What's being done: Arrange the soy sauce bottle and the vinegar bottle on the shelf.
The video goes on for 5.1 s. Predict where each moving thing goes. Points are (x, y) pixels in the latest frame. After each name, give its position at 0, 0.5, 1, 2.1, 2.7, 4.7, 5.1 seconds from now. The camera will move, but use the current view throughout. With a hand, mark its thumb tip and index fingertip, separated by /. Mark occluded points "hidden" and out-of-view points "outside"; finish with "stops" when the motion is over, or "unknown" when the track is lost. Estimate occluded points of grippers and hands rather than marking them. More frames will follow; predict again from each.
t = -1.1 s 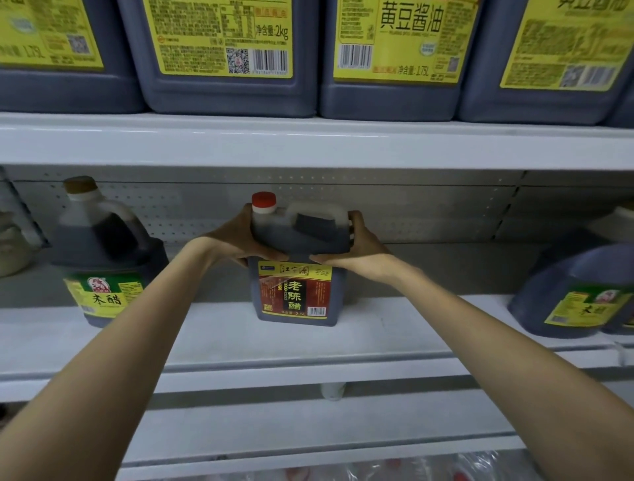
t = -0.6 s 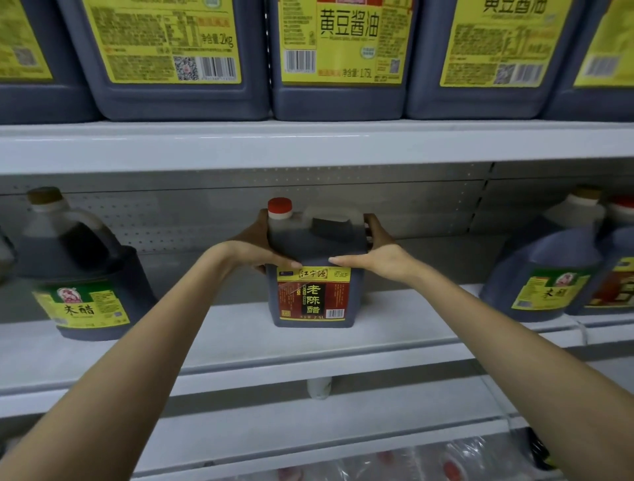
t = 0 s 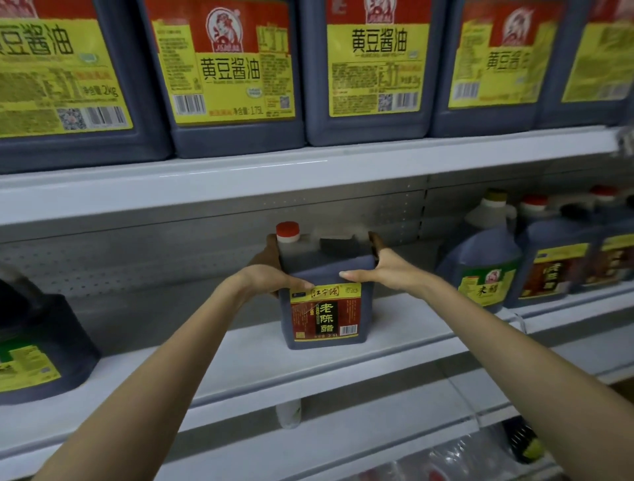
red-capped aged vinegar jug with dark red label: (326, 290) (358, 285) (389, 281) (400, 278) stops
gold-capped rice vinegar jug with green and yellow label: (30, 337) (30, 337) (30, 337) (30, 337) (30, 337) hidden (38, 324)
left hand: (310, 285)/(288, 244) (353, 280)/(333, 254) (389, 273)/(370, 256) (398, 270)/(378, 262) (324, 283)/(297, 253) unknown
right hand: (341, 276)/(354, 250) (427, 254)/(474, 210) (463, 274)/(491, 216) (450, 273)/(471, 218) (387, 280)/(385, 222) (18, 358)/(72, 274) outside/(61, 296)

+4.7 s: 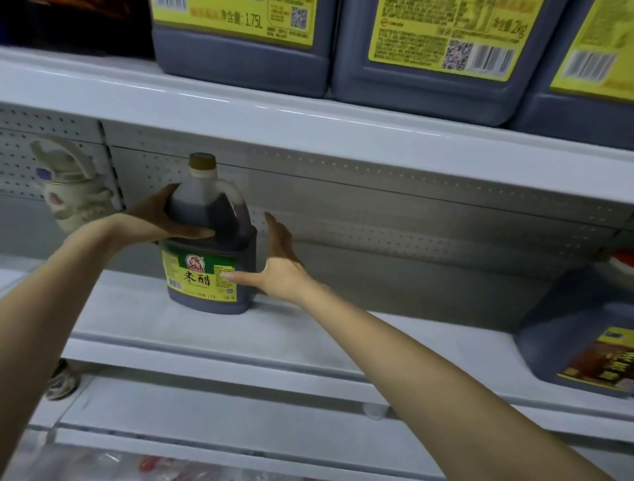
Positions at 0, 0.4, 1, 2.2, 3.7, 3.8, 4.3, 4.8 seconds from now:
gold-capped rice vinegar jug with green and yellow label: hidden (224, 248) (326, 275) (475, 307) (527, 317) (528, 317) (540, 321) (528, 315)
right hand: (224, 276)/(269, 212) (211, 266)/(250, 228) (327, 291)/(348, 256) (492, 322)/(501, 289) (606, 265)/(616, 267) (604, 266)/(614, 266) (610, 268)/(624, 257) outside

